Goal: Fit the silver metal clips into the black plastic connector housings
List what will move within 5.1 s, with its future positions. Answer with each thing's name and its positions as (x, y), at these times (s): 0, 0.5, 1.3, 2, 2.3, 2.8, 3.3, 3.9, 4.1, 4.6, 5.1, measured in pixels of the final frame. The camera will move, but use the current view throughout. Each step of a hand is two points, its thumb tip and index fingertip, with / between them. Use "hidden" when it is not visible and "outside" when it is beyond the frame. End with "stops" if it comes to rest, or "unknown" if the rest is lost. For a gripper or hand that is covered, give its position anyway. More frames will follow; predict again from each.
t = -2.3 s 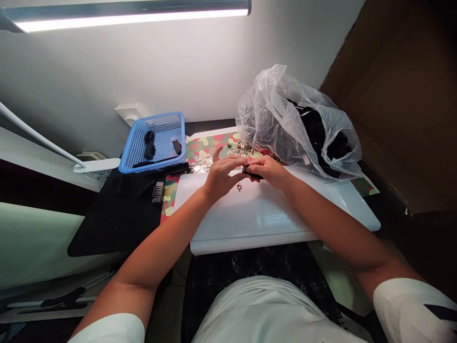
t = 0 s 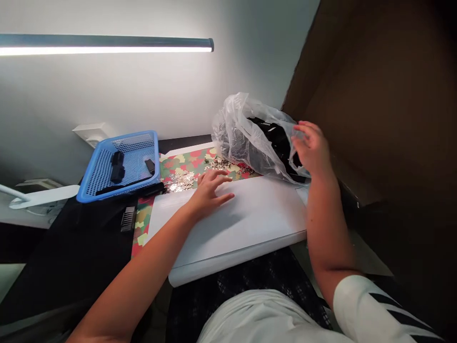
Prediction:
translucent plastic bag of black parts: (258, 141) (260, 139) (265, 106) (270, 132) (270, 132) (262, 124) (258, 130) (268, 134) stops
black plastic connector housing: (150, 166) (150, 166) (150, 166) (150, 166) (150, 166) (150, 166) (150, 166) (150, 166) (159, 167) (185, 172) (217, 178)
small silver metal clip: hidden hidden hidden hidden hidden hidden hidden hidden hidden (206, 186) (224, 176)
left hand: (233, 195)/(233, 183) (234, 198)/(232, 186) (229, 195)/(230, 185) (229, 194)/(231, 183) (229, 192)/(229, 182) (230, 195)/(232, 183) (232, 201)/(233, 188) (215, 183)/(217, 180) (148, 147)/(155, 142) (154, 179)/(155, 170) (224, 192)/(218, 161)
right hand: (293, 140)/(295, 127) (300, 175)/(306, 165) outside/(367, 18) (344, 143)/(338, 149) (278, 166)/(267, 165) (273, 163)/(270, 164) (269, 167)/(269, 168) (235, 186)/(238, 191) (210, 175)/(209, 178) (207, 189)/(211, 186) (222, 176)/(227, 176)

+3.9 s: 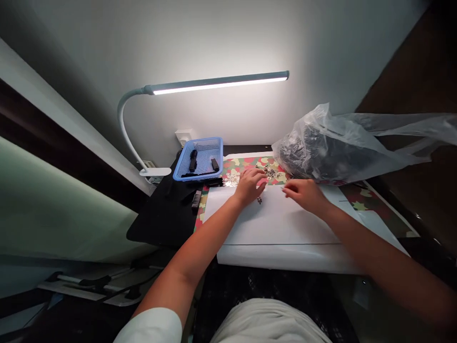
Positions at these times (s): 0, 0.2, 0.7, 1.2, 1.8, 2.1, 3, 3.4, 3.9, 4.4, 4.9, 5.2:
black plastic connector housing: (215, 164) (222, 165) (243, 169) (272, 175) (272, 176) (266, 174) (276, 183) (276, 184) (283, 191) (284, 189) (266, 172) (270, 169)
small silver metal clip: hidden hidden (259, 181) (277, 176) (279, 169) (278, 175) (280, 174) hidden hidden hidden hidden hidden
left hand: (266, 180)/(267, 178) (225, 142)/(229, 139) (217, 168)/(218, 161) (274, 189)/(274, 162) (274, 190)/(262, 155) (263, 174)/(270, 169) (274, 186)/(279, 184) (277, 187)/(280, 185) (275, 183)/(274, 183) (276, 181)/(274, 182) (258, 167)/(257, 166) (262, 168)/(261, 169)
right hand: (284, 187)/(286, 193) (262, 173)/(261, 175) (259, 183)/(263, 182) (276, 175)/(279, 176) (283, 170)/(281, 170) (278, 174)/(280, 172) (281, 175)/(278, 175) (281, 176)/(275, 176) (275, 181)/(275, 182) (275, 180)/(273, 182) (288, 175)/(283, 172) (281, 178)/(276, 173)

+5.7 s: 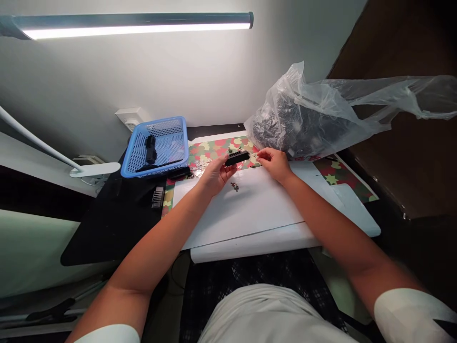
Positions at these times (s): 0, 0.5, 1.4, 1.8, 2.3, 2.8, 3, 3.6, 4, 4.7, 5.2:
black plastic connector housing: (238, 158) (239, 159) (245, 168) (245, 170) (249, 172) (254, 172) (255, 172) (252, 169) (255, 166) (253, 168) (258, 178)
black plastic connector housing: (158, 197) (158, 197) (158, 197) (158, 197) (158, 197) (158, 197) (158, 197) (158, 197) (158, 197) (158, 197) (167, 192)
left hand: (228, 155)/(229, 156) (231, 159)/(231, 158) (243, 176)/(247, 162) (245, 177)/(249, 165) (253, 187)/(249, 164) (253, 177)/(250, 165) (254, 180)/(251, 169) (252, 177)/(252, 166) (251, 174)/(245, 169) (247, 170)/(243, 168) (172, 142)/(175, 139)
right hand: (259, 158)/(256, 156) (253, 163)/(252, 166) (256, 159)/(258, 163) (252, 161)/(251, 161) (254, 163)/(253, 162) (249, 170)/(249, 161) (250, 172)/(249, 165) (248, 171)/(244, 165) (246, 171)/(247, 158) (246, 171)/(242, 166) (236, 195)/(234, 192)

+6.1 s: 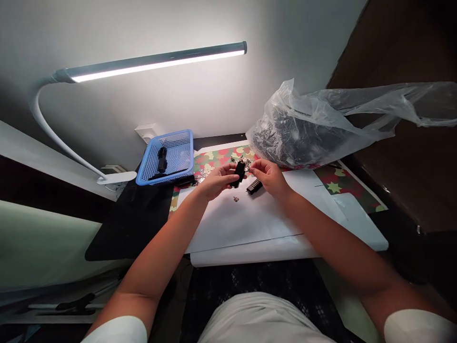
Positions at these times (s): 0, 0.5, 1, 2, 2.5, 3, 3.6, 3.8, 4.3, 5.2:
black plastic connector housing: (239, 173) (238, 177) (240, 182) (237, 182) (234, 183) (238, 186) (246, 187) (251, 190) (252, 187) (254, 190)
left hand: (241, 177)/(242, 170) (243, 183)/(244, 173) (243, 183)/(248, 175) (243, 188)/(245, 177) (240, 189)/(243, 178) (244, 187)/(249, 179) (247, 188)/(254, 179) (249, 188)/(254, 182) (250, 188)/(249, 174) (244, 183)/(246, 180)
right hand: (247, 169)/(250, 171) (250, 170)/(253, 173) (251, 175)/(254, 179) (253, 174)/(249, 180) (250, 180)/(245, 184) (247, 183)/(245, 180) (252, 181)/(249, 183) (250, 180)/(251, 185) (244, 180)/(246, 179) (249, 180)/(248, 181)

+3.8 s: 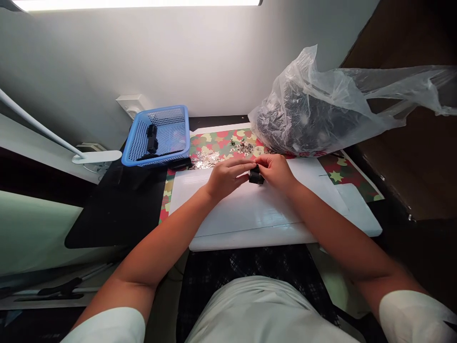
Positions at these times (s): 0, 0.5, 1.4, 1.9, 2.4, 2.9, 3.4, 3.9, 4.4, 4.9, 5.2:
black plastic connector housing: (255, 175) (258, 170) (261, 174) (256, 182) (254, 174) (225, 153) (230, 155) (237, 157) (242, 157) stops
small silver metal clip: hidden hidden hidden hidden hidden hidden (264, 158) (254, 166) stops
left hand: (251, 173)/(258, 167) (253, 173)/(252, 157) (249, 167)/(250, 164) (247, 171)/(246, 174) (248, 165)/(250, 161) (221, 145)/(224, 142) (226, 148)/(233, 143) (234, 152)/(238, 144) (239, 155)/(242, 144) stops
right hand: (252, 165)/(252, 171) (248, 164)/(249, 164) (253, 164)/(250, 165) (250, 170)/(245, 175) (251, 162)/(247, 164) (269, 157)/(264, 154) (268, 159)/(265, 160) (255, 164)/(255, 166) (249, 169)/(249, 169) (249, 168)/(254, 166) (249, 165)/(253, 164)

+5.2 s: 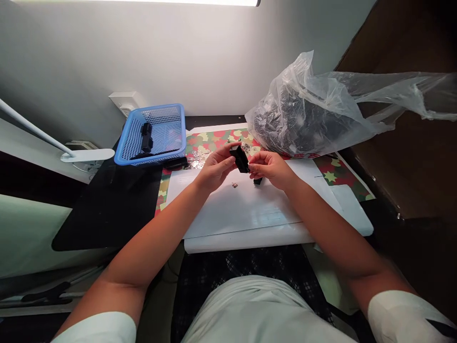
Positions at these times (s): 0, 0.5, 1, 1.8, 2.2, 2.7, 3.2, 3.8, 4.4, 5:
black plastic connector housing: (241, 159) (242, 156) (249, 176) (250, 171) (255, 162) (252, 162) (267, 159) (285, 168) stops
black plastic connector housing: hidden hidden hidden hidden hidden hidden hidden hidden (131, 189) (232, 136)
left hand: (239, 157)/(239, 145) (239, 158)/(237, 145) (246, 166)/(248, 164) (246, 175)/(253, 168) (250, 172)/(250, 159) (249, 167)/(247, 163) (232, 150)/(231, 143) (149, 183)/(142, 179) (147, 188)/(143, 179) (234, 136)/(234, 133)
right hand: (246, 165)/(250, 164) (249, 164)/(243, 162) (249, 161)/(244, 160) (248, 172)/(247, 165) (248, 165)/(248, 153) (247, 163)/(241, 159) (260, 161)/(254, 157) (233, 191)/(231, 191) (232, 197)/(229, 197) (236, 187)/(233, 188)

